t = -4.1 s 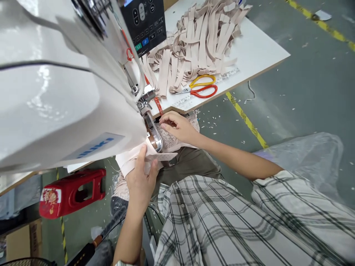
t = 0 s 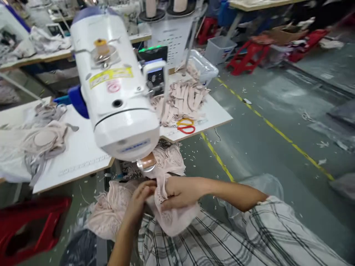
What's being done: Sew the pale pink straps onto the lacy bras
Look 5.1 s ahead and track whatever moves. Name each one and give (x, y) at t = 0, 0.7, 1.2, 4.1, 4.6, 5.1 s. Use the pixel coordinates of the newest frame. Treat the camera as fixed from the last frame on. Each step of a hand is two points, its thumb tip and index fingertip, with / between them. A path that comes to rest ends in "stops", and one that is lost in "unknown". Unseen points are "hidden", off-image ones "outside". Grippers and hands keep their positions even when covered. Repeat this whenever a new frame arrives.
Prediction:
pale pink lacy bra: (171, 207) (187, 195) (175, 190) (157, 183) (157, 183) (159, 181)
left hand: (148, 188)/(152, 187) (170, 173)/(172, 182) (162, 177)/(165, 169) (149, 166)/(153, 164) stops
right hand: (162, 210)/(171, 210) (177, 107)/(179, 103) (180, 117)/(171, 116) unknown

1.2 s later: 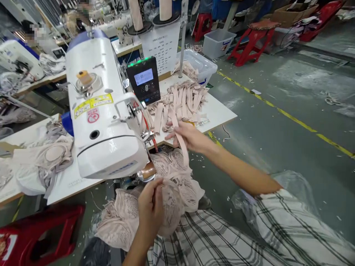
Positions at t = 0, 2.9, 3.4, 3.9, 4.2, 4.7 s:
pale pink lacy bra: (173, 201) (156, 194) (156, 193) (158, 191) (156, 191) (155, 190)
left hand: (159, 188)/(164, 179) (148, 177)/(152, 174) (148, 177)/(152, 173) (148, 179)/(151, 174) (145, 181)/(148, 176) (140, 181)/(144, 177)

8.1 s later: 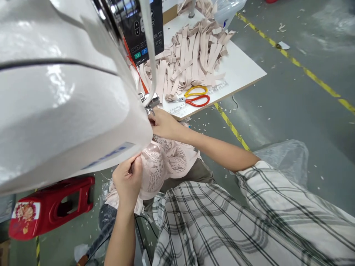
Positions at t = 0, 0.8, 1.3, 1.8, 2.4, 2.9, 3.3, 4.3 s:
pale pink lacy bra: (157, 166) (152, 167) (148, 169) (152, 186) (233, 211) (194, 183) (206, 195) (196, 218)
pale pink strap: hidden hidden hidden (184, 214) (218, 139) (246, 127) (227, 158) (184, 193)
left hand: (138, 159)/(141, 153) (128, 161)/(129, 156) (132, 161)/(132, 163) (135, 182)/(139, 188) (215, 208)/(203, 209) (150, 189)/(146, 191) (151, 189)/(150, 178) (169, 212)/(174, 197)
right hand: (145, 126)/(144, 126) (143, 130)/(141, 128) (143, 133)/(147, 133) (176, 235)/(168, 232) (219, 132)/(214, 133) (304, 88)/(290, 88) (235, 159)/(232, 149) (192, 190)/(187, 185)

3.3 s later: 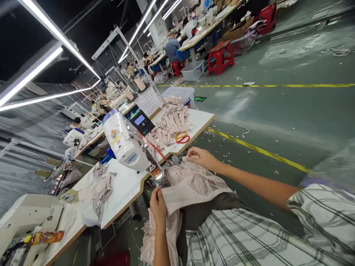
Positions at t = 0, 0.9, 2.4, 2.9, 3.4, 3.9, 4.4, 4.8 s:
pale pink lacy bra: (191, 186) (181, 193) (173, 184) (172, 186) (171, 180) stops
pale pink strap: (186, 159) (172, 181) (163, 178) (163, 179) (163, 176) (164, 172) (165, 173) (159, 170)
left hand: (161, 189)/(162, 187) (167, 192)/(169, 185) (161, 179)/(162, 179) (161, 180)/(164, 183) (161, 179)/(163, 180) (162, 177)/(163, 177) (163, 178)/(164, 184) (157, 178)/(158, 176)
right hand: (186, 157)/(189, 155) (173, 176)/(176, 179) (165, 180)/(164, 183) (165, 181)/(165, 184) (163, 171)/(164, 174) (164, 174)/(165, 177) (164, 176)/(164, 178) (159, 169)/(163, 169)

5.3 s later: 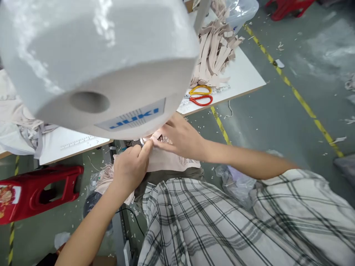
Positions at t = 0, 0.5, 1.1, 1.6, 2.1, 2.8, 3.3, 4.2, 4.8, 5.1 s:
pale pink lacy bra: (169, 159) (165, 158) (172, 150) (176, 150) (172, 149) (167, 152) (145, 186) (160, 175) (176, 170) (170, 175)
pale pink strap: (155, 137) (159, 141) hidden hidden hidden hidden (133, 166) (147, 163) (150, 160) (151, 158)
scissors with red and yellow handles: (198, 96) (198, 96) (198, 96) (198, 96) (198, 96) (198, 96) (198, 96) (198, 96) (198, 97) (198, 108)
left hand: (144, 153)/(151, 142) (143, 150)/(151, 142) (149, 149)/(154, 139) (151, 150)/(152, 138) (144, 149)/(147, 138) (145, 151)/(142, 148) (127, 177)/(133, 178) (144, 166)/(150, 166) (154, 159)/(156, 164) (150, 159)/(155, 160)
right hand: (157, 140)/(154, 138) (162, 145)/(160, 130) (158, 130)/(148, 125) (158, 129)/(147, 124) (160, 129)/(149, 123) (165, 139)/(166, 140) (134, 167)/(132, 167) (148, 164)/(145, 158) (203, 94)/(197, 89) (201, 109)/(197, 102)

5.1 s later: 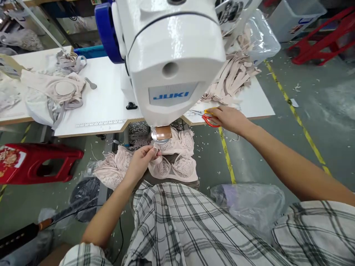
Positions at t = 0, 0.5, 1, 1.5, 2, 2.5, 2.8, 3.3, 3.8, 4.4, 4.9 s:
pale pink lacy bra: (171, 167) (163, 168) (160, 169) (158, 167) (168, 164) (173, 166) (177, 168) (178, 144) (177, 141) (178, 141) (174, 143)
pale pink strap: (157, 149) (155, 154) (150, 151) (150, 152) (141, 141) (162, 144) (178, 146) hidden hidden hidden hidden
scissors with red and yellow handles: (207, 117) (177, 165) (177, 168) (167, 165) (191, 153) (216, 103) stops
left hand: (156, 149)/(159, 152) (156, 152)/(161, 156) (150, 149)/(150, 157) (149, 150)/(150, 156) (141, 147)/(143, 143) (153, 149)/(151, 153) (175, 152)/(170, 164) (162, 141)/(162, 134) (160, 137)/(161, 131) (160, 137)/(161, 132) (157, 137)/(158, 134)
right hand: (210, 120)/(208, 113) (179, 172)/(174, 160) (181, 174)/(175, 160) (170, 169)/(164, 157) (191, 156)/(189, 148) (189, 140)/(184, 138) (180, 144)/(169, 146) (169, 118)/(171, 118) (167, 115)/(167, 113) (166, 114)/(168, 114) (165, 116)/(167, 117)

